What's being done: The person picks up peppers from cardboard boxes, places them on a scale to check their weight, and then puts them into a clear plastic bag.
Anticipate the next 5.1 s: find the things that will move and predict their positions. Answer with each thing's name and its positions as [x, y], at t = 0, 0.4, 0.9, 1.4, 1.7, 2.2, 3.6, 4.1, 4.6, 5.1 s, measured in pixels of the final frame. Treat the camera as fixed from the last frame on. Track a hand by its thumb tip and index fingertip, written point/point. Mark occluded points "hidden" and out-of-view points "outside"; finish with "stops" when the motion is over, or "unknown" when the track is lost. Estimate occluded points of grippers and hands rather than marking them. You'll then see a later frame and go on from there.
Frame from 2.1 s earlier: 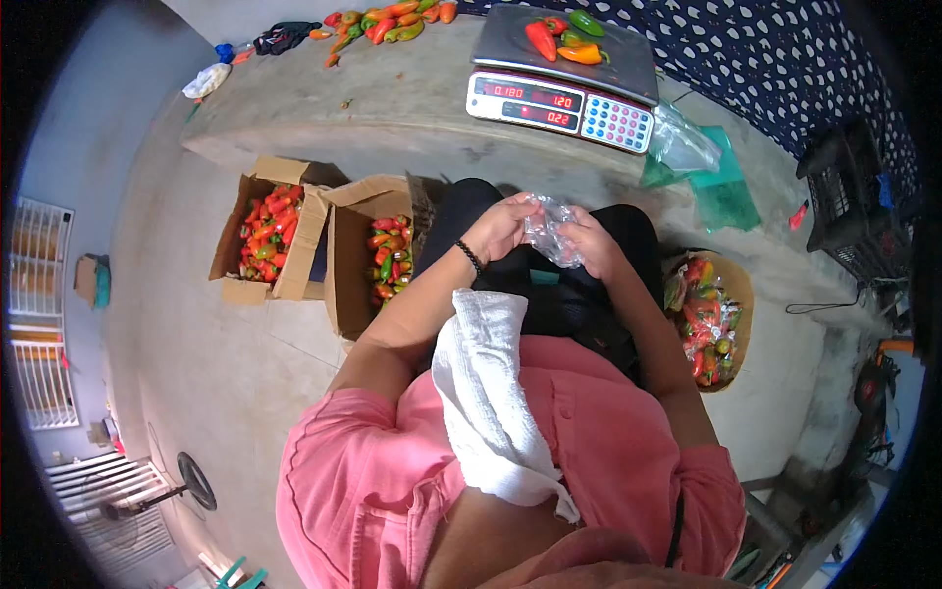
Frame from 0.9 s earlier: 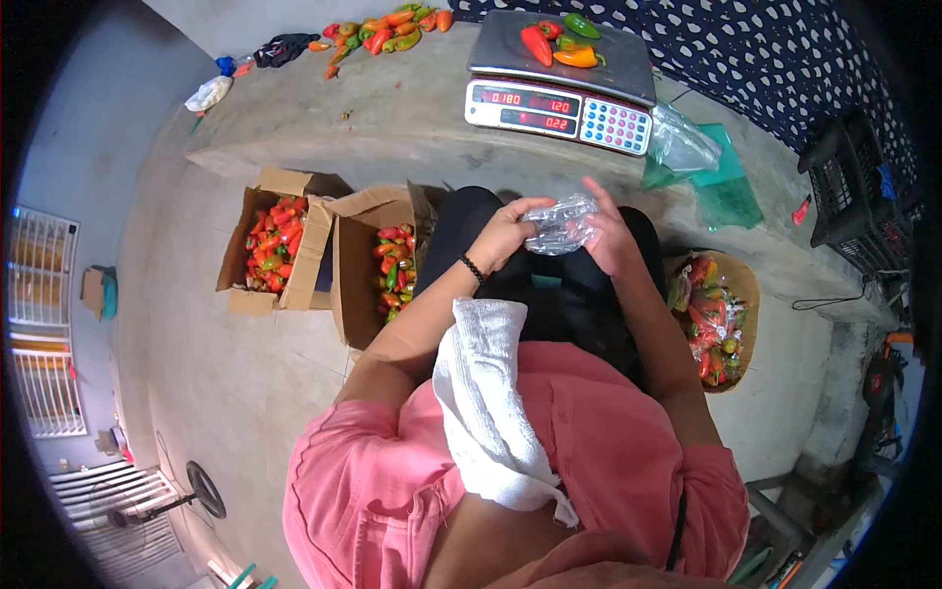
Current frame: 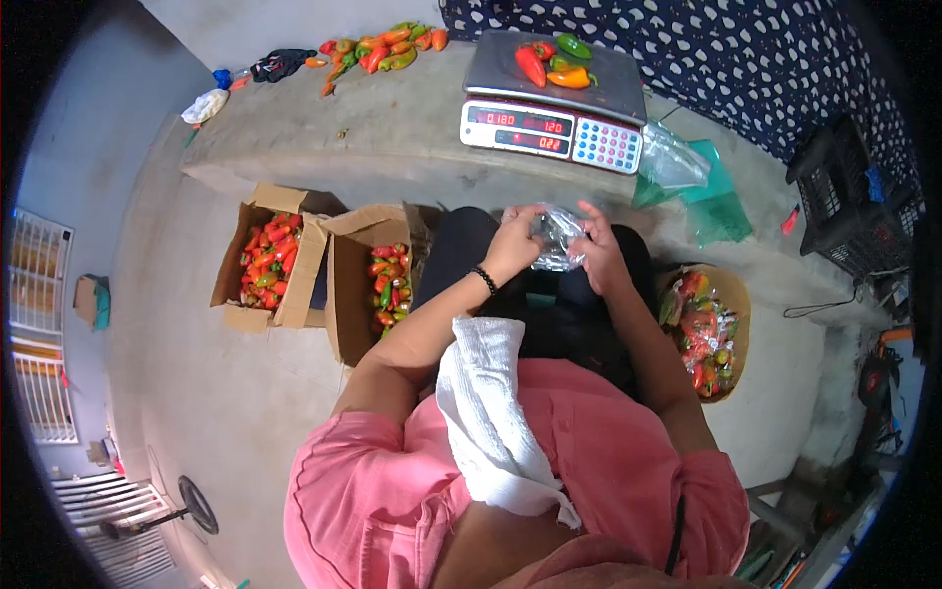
clear plastic bag: [556, 237] [560, 230] [570, 235] [576, 241] [566, 220] [548, 227] [526, 259] [553, 237] [564, 218] [562, 233]
bunch of red, orange and olive peppers: [552, 69] [552, 69] [538, 62] [548, 61] [571, 66] [573, 193] [539, 216] [546, 219] [562, 229] hidden
left hand: [536, 239]/[543, 210] [540, 234]/[549, 208] [556, 238]/[559, 214] [556, 240]/[564, 220] [550, 227]/[551, 206] [542, 217]/[541, 194] [519, 245]/[519, 222] [536, 240]/[542, 207] [550, 233]/[554, 198] [558, 239]/[563, 210]
right hand: [576, 242]/[579, 207] [613, 168]/[625, 134] [519, 73]/[559, 47] [542, 80]/[562, 55] [566, 82]/[578, 59] [580, 194]/[561, 172] [525, 220]/[534, 207] [536, 234]/[539, 207] [562, 232]/[566, 213] [553, 70]/[563, 30]

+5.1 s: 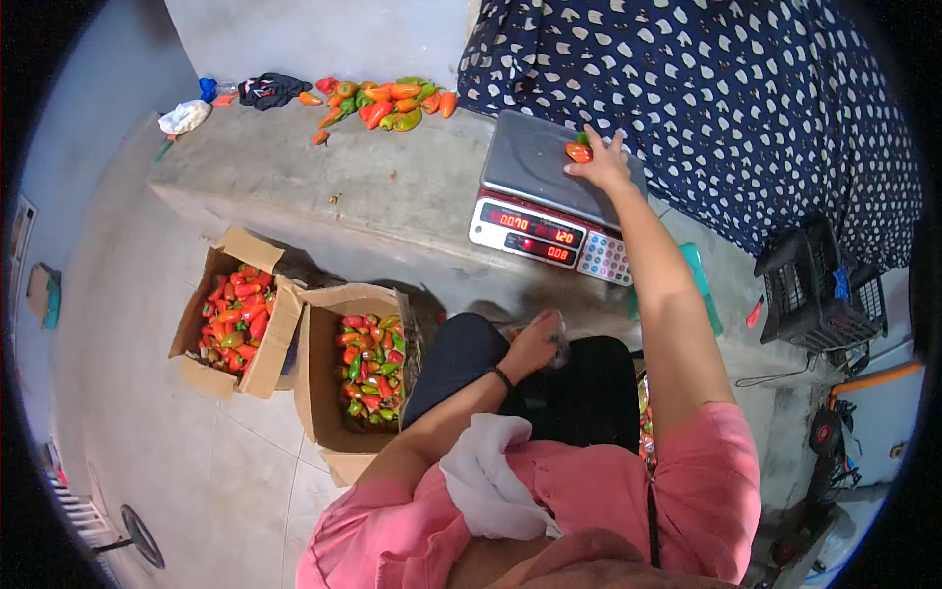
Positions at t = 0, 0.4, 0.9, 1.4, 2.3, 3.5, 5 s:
clear plastic bag: [553, 339] [556, 348] [550, 352] [539, 361] [574, 380] [667, 499] [618, 469]
bunch of red, orange and olive peppers: hidden hidden hidden hidden [558, 398] [632, 529] [597, 487]
pair of green and small red peppers: [580, 149] [583, 155] [566, 321] [555, 327] [572, 373] [621, 483] [599, 452]
left hand: [549, 344]/[556, 315] [547, 352]/[560, 330] [543, 336]/[557, 310] [534, 342]/[546, 309] [571, 327]/[586, 308] [673, 439]/[685, 436] [650, 380]/[646, 376]
right hand: [570, 173]/[588, 131] [579, 165]/[583, 149] [579, 321]/[571, 315] [579, 308]/[559, 309] [613, 367]/[612, 365] [769, 439]/[779, 419] [636, 430]/[679, 392]

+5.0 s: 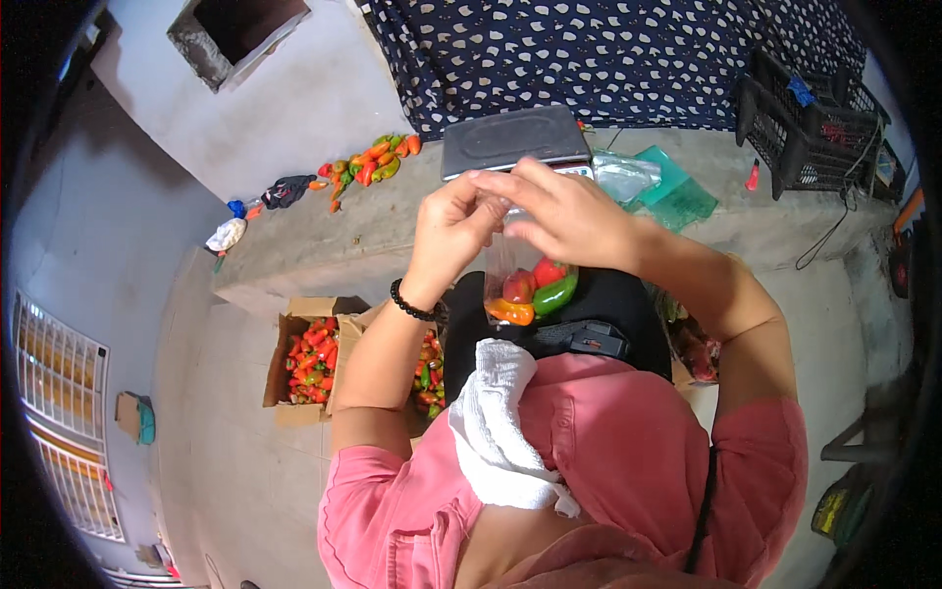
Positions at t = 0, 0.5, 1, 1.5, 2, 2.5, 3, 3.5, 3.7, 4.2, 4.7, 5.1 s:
clear plastic bag: [528, 278] [547, 287] [552, 274] [546, 276] [552, 271] [553, 272] [550, 279] [542, 280] [540, 280] [531, 276] [530, 281] [536, 290]
bunch of red, orange and olive peppers: [520, 300] [537, 305] [547, 302] [528, 313] [535, 332] [538, 336] [538, 333] [535, 330] [532, 329] [523, 323] [522, 322] [530, 322]
pair of green and small red peppers: [542, 292] [562, 295] [569, 285] [563, 301] [566, 298] [571, 290] [568, 304] [559, 297] [557, 296] [544, 297] stops
left hand: [503, 198]/[503, 198] [513, 216]/[509, 217] [518, 277]/[534, 209] [544, 300]/[557, 201] [564, 323]/[577, 273] [576, 313]/[569, 286] [563, 292]/[569, 278] [548, 282]/[554, 276] [544, 281]/[550, 276] [534, 281]/[531, 278] [527, 286]/[523, 283] [529, 292]/[527, 289]
right hand: [510, 233]/[481, 177] [508, 239]/[497, 203] [515, 195]/[515, 196] [502, 178]/[501, 190] [511, 168]/[509, 187] [509, 174]/[509, 194] [500, 196]/[501, 214] [504, 191]/[505, 211] [507, 191]/[506, 213] [512, 192]/[507, 210] [522, 201]/[517, 217] [530, 215]/[527, 229]

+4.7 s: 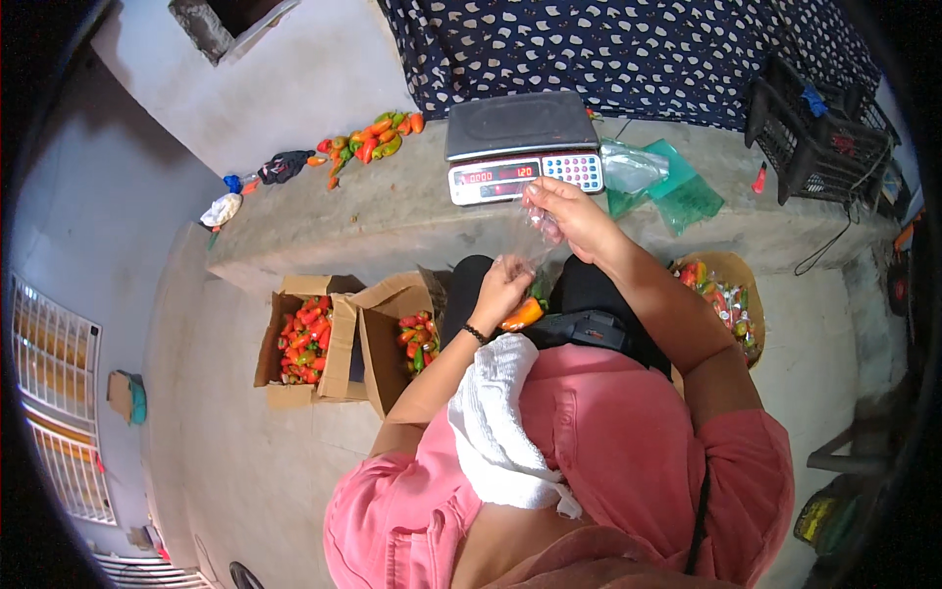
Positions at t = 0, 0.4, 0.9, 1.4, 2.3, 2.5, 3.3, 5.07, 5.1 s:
clear plastic bag: [533, 271] [538, 280] [556, 267] [520, 257] [535, 258] [545, 266] [542, 269] [536, 264] [536, 264]
bunch of red, orange and olive peppers: [523, 312] [530, 313] [536, 311] [518, 286] [543, 270] [555, 278] [547, 283] [536, 263] [536, 263]
pair of green and small red peppers: [540, 287] [541, 289] [565, 296] [526, 248] [527, 251] [536, 266] [532, 266] [528, 290] [526, 290]
left hand: [527, 276]/[523, 272] [529, 281]/[527, 278] [569, 281]/[573, 272] [473, 210]/[492, 228] [491, 224]/[500, 251] [520, 245]/[520, 252] [518, 255]/[521, 251] [505, 232]/[528, 242] [505, 232]/[528, 241]
right hand: [530, 189]/[524, 205] [537, 203]/[533, 217] [557, 158]/[552, 176] [557, 238]/[565, 170] [578, 248]/[542, 246] [583, 232]/[537, 271] [572, 239]/[538, 270] [584, 288]/[569, 217] [579, 298]/[565, 223]

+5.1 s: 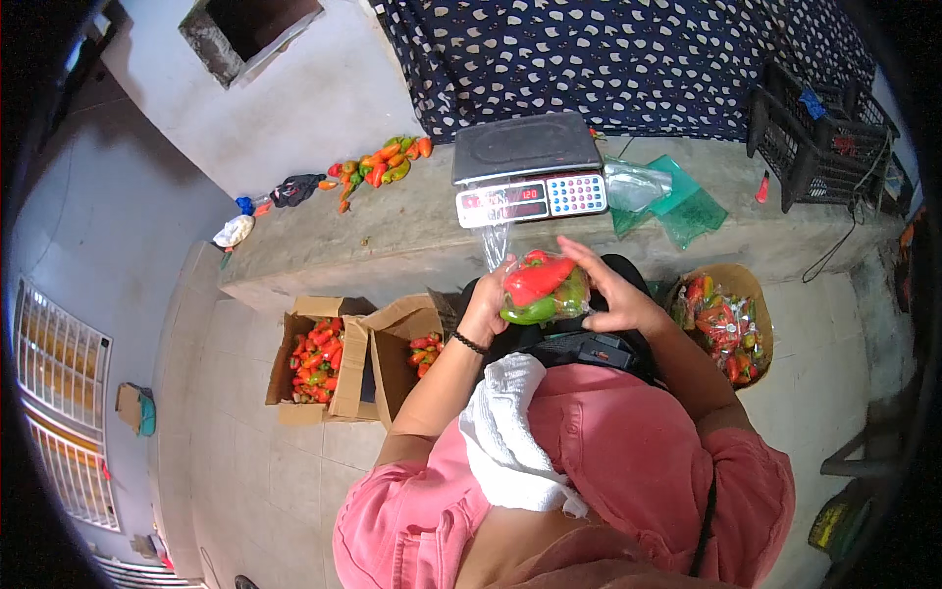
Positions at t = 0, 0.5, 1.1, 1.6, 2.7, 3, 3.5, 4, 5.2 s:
clear plastic bag: [540, 284] [550, 281] [545, 265] [548, 286] [557, 299] [552, 302] [548, 303] stops
bunch of red, orange and olive peppers: [540, 283] [571, 296] [567, 273] [564, 288] [571, 302] [568, 306] stops
pair of green and small red peppers: [531, 309] [542, 269] [536, 262] [543, 289] [552, 310] [549, 309] [544, 307] stops
left hand: [510, 253]/[533, 262] [511, 266]/[516, 274] [506, 259]/[533, 285] [528, 295]/[518, 310] [543, 320]/[520, 343] [538, 320]/[520, 343] [530, 315]/[523, 341] stops
right hand: [581, 317]/[567, 243] [591, 254]/[558, 265] [584, 291]/[581, 234] [581, 274]/[567, 282] [584, 280]/[577, 288] [581, 285]/[575, 293] stops

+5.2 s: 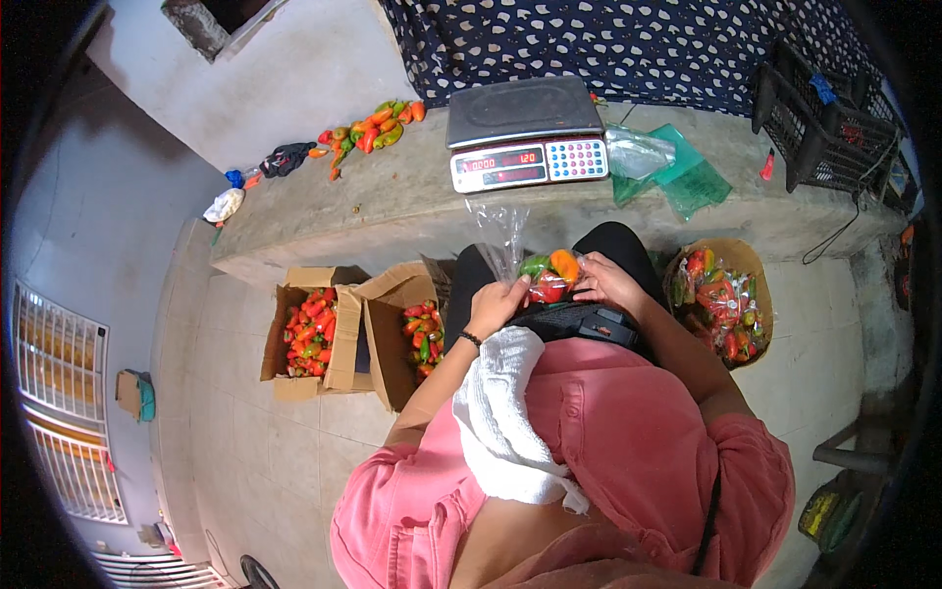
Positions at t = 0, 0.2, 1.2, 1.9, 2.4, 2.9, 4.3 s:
clear plastic bag: [543, 272] [542, 274] [547, 271] [532, 226] [529, 279] [548, 275] [548, 275]
bunch of red, orange and olive peppers: [561, 274] [561, 274] [564, 270] [545, 230] [512, 303] [550, 292] [552, 293]
pair of green and small red peppers: [539, 272] [539, 274] [542, 272] [520, 220] [539, 278] [547, 266] [546, 266]
left hand: [525, 279]/[518, 307] [525, 279]/[518, 306] [530, 281]/[522, 306] [502, 227]/[512, 239] [516, 240]/[510, 248] [524, 252]/[536, 265] [526, 253]/[536, 268]
right hand: [581, 259]/[575, 265] [581, 258]/[575, 265] [581, 267]/[573, 255] [589, 220]/[567, 214] [574, 245]/[557, 229] [574, 253]/[551, 255] [573, 254]/[554, 253]

